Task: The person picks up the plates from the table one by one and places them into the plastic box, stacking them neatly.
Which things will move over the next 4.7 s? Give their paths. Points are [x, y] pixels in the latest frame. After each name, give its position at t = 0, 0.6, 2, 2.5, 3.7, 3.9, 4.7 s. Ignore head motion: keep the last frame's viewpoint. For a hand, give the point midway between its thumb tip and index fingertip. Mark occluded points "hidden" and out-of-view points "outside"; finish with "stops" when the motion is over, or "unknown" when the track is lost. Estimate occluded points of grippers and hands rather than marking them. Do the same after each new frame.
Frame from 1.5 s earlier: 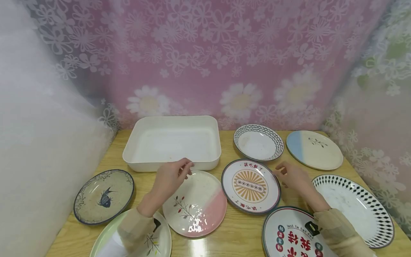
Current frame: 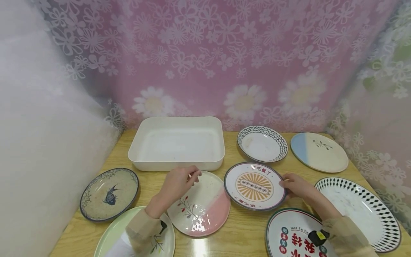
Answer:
white plate with orange sunburst: [255, 186] [264, 180] [228, 186] [223, 184] [201, 139] [196, 134] [195, 142]
left hand: [204, 174] [205, 173] [204, 176] [199, 175] [180, 143] [178, 139] [182, 145]
right hand: [283, 181] [294, 177] [259, 180] [254, 179] [253, 177] [254, 177] [263, 173]

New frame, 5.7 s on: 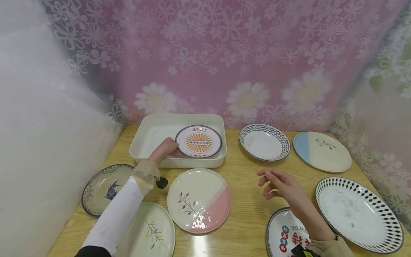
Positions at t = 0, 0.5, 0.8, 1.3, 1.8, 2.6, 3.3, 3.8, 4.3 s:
white plate with red Chinese characters: [295, 238] [295, 238] [295, 238] [295, 238] [295, 238] [295, 238] [300, 240] [290, 235] [285, 233]
left hand: [184, 146] [184, 145] [182, 142] [183, 131] [193, 128] [212, 154] [214, 163] [216, 166] [216, 168]
right hand: [264, 173] [268, 173] [272, 171] [283, 168] [287, 174] [286, 206] [288, 208] [290, 202] [291, 202]

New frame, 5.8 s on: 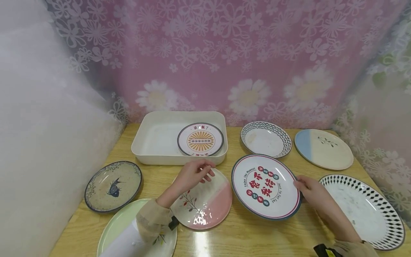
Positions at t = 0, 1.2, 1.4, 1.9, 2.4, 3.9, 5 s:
white plate with red Chinese characters: [266, 186] [234, 185] [233, 186] [232, 189] [230, 185] [201, 130] [198, 139]
left hand: [217, 167] [211, 169] [211, 172] [209, 175] [206, 171] [183, 134] [183, 138]
right hand: [296, 180] [265, 176] [264, 178] [262, 179] [261, 174] [263, 173] [264, 175]

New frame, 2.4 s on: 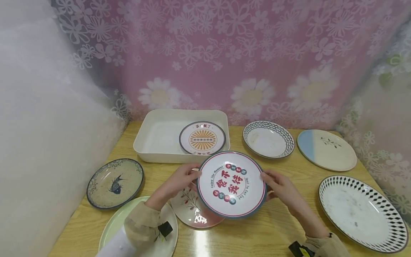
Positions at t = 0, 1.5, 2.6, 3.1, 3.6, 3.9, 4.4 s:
white plate with red Chinese characters: [232, 184] [204, 129] [200, 138] stops
left hand: [208, 171] [185, 133] [185, 137] [186, 141] [184, 143] [185, 147] [185, 147]
right hand: [263, 174] [265, 173] [266, 175] [265, 176] [265, 177] [271, 175] [284, 170]

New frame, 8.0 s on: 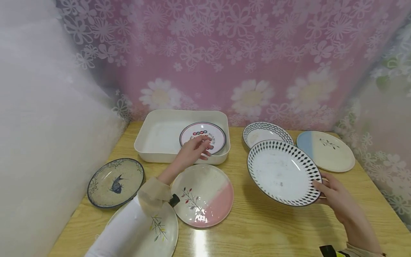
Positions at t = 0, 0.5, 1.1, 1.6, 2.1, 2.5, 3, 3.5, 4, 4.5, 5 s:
white deep plate with black diamond rim: [284, 173] [246, 180] [238, 188] [234, 179] [228, 164] [217, 147] [203, 131] [200, 132] [200, 135] stops
left hand: [215, 141] [221, 166] [215, 178] [210, 170] [204, 159] [195, 147] [184, 135] [185, 135] [186, 137] [187, 136] [189, 141]
right hand: [318, 176] [277, 178] [268, 182] [267, 173] [263, 161] [263, 156] [272, 156] [259, 152] [236, 147] [232, 146] [232, 146]

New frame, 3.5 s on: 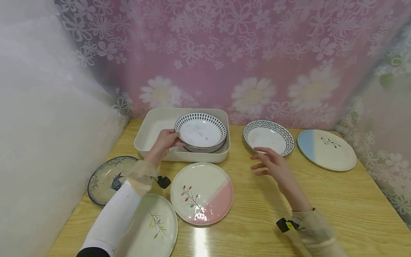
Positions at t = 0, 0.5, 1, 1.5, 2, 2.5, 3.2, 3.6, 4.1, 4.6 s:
left hand: [185, 133] [186, 135] [187, 134] [189, 140] [189, 139] [186, 135] [184, 132] [192, 134] [201, 141] [202, 144]
right hand: [259, 151] [236, 146] [232, 145] [232, 145] [232, 144] [233, 145] [303, 145] [290, 150] stops

